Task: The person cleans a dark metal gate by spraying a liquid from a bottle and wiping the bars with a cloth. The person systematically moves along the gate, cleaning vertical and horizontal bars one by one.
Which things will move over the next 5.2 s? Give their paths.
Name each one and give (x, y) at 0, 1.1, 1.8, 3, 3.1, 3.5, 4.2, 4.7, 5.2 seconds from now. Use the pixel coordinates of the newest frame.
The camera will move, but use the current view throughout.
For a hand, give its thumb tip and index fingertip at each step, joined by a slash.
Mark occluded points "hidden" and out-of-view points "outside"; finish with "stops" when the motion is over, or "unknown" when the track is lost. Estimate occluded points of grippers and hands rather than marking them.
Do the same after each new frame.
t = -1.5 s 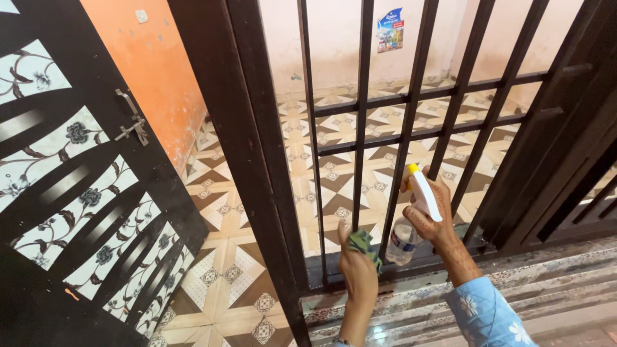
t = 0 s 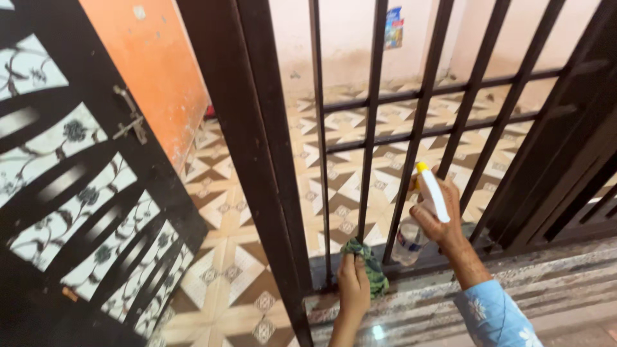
green patterned cloth: (367, 263) (336, 179) (327, 250) (319, 240) (321, 249) (319, 227) (326, 227) (329, 247) (335, 200)
clear spray bottle with white and yellow head: (417, 220) (425, 216) (421, 209) (423, 213) (423, 212) (428, 251) (407, 232) stops
left hand: (358, 256)/(360, 257) (336, 185)/(319, 169) (333, 252)/(327, 241) (322, 239)/(316, 228) (325, 248)/(317, 237) (327, 221)/(330, 218) (332, 226)/(330, 216) (337, 243)/(336, 239) (337, 204)/(324, 187)
right hand: (414, 210)/(413, 188) (418, 209)/(417, 185) (411, 208)/(415, 182) (412, 209)/(412, 182) (410, 207)/(410, 181) (413, 228)/(414, 210) (406, 220)/(400, 203) stops

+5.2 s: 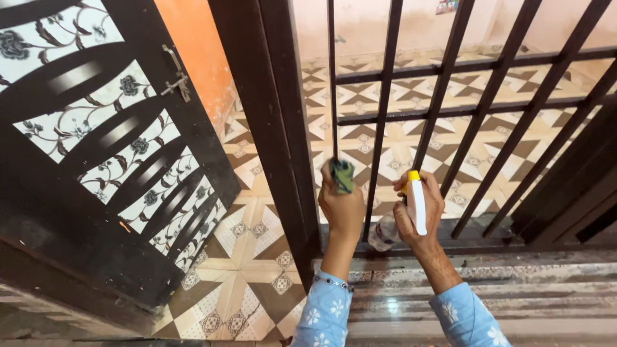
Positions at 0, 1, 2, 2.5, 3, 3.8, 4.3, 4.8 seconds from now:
green patterned cloth: (341, 175) (339, 198) (303, 297) (281, 158) (307, 258) (320, 170) (327, 235) (306, 124)
clear spray bottle with white and yellow head: (399, 216) (400, 220) (323, 245) (392, 241) (412, 226) (419, 225) (418, 224) (421, 234)
left hand: (343, 179)/(332, 162) (345, 195)/(347, 189) (302, 300)/(301, 295) (294, 162)/(265, 139) (313, 264)/(323, 243) (333, 172)/(313, 138) (315, 236)/(332, 219) (297, 120)/(295, 92)
right hand: (401, 204)/(398, 188) (403, 207)/(400, 191) (314, 226)/(316, 224) (387, 222)/(381, 208) (403, 213)/(396, 196) (418, 221)/(400, 195) (412, 214)/(405, 198) (413, 221)/(407, 203)

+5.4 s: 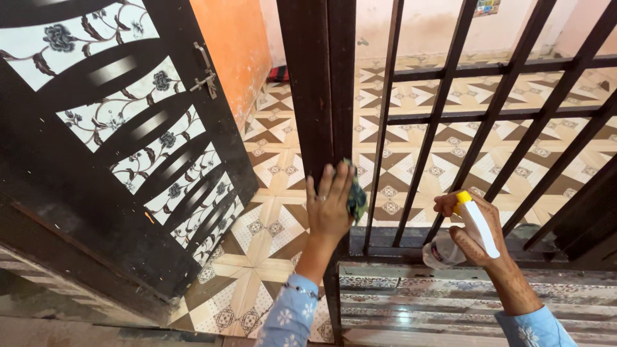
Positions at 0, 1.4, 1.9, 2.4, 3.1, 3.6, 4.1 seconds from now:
green patterned cloth: (356, 197) (346, 192) (344, 260) (345, 314) (344, 311) (367, 310) (326, 152)
clear spray bottle with white and yellow head: (458, 235) (457, 239) (416, 267) (385, 322) (390, 314) (406, 308) (488, 233)
left hand: (354, 195)/(353, 170) (349, 189)/(338, 165) (346, 253)/(341, 240) (323, 306)/(347, 275) (337, 296)/(361, 275) (356, 299)/(376, 277) (338, 149)/(304, 116)
right hand: (450, 227)/(444, 206) (450, 235)/(437, 212) (402, 265)/(391, 246) (359, 319)/(366, 286) (371, 316)/(386, 286) (386, 316)/(387, 279) (476, 206)/(482, 190)

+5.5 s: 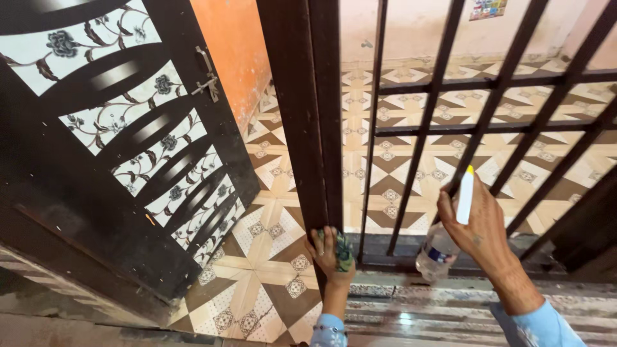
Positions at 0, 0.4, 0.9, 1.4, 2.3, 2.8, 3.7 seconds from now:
green patterned cloth: (342, 251) (349, 240) (348, 150) (350, 220) (350, 262) (359, 261) (349, 252)
clear spray bottle with white and yellow head: (447, 231) (455, 239) stops
left hand: (344, 239)/(334, 224) (355, 237)/(338, 211) (380, 156)/(359, 132) (368, 238)/(352, 209) (390, 278)/(349, 251) (356, 274)/(353, 260) (352, 282)/(350, 262)
right hand: (442, 194)/(449, 187) (444, 199)/(456, 187) (447, 199)/(458, 187) (444, 199)/(459, 194) (447, 200)/(460, 194) (441, 198)/(454, 191) (445, 199)/(455, 193)

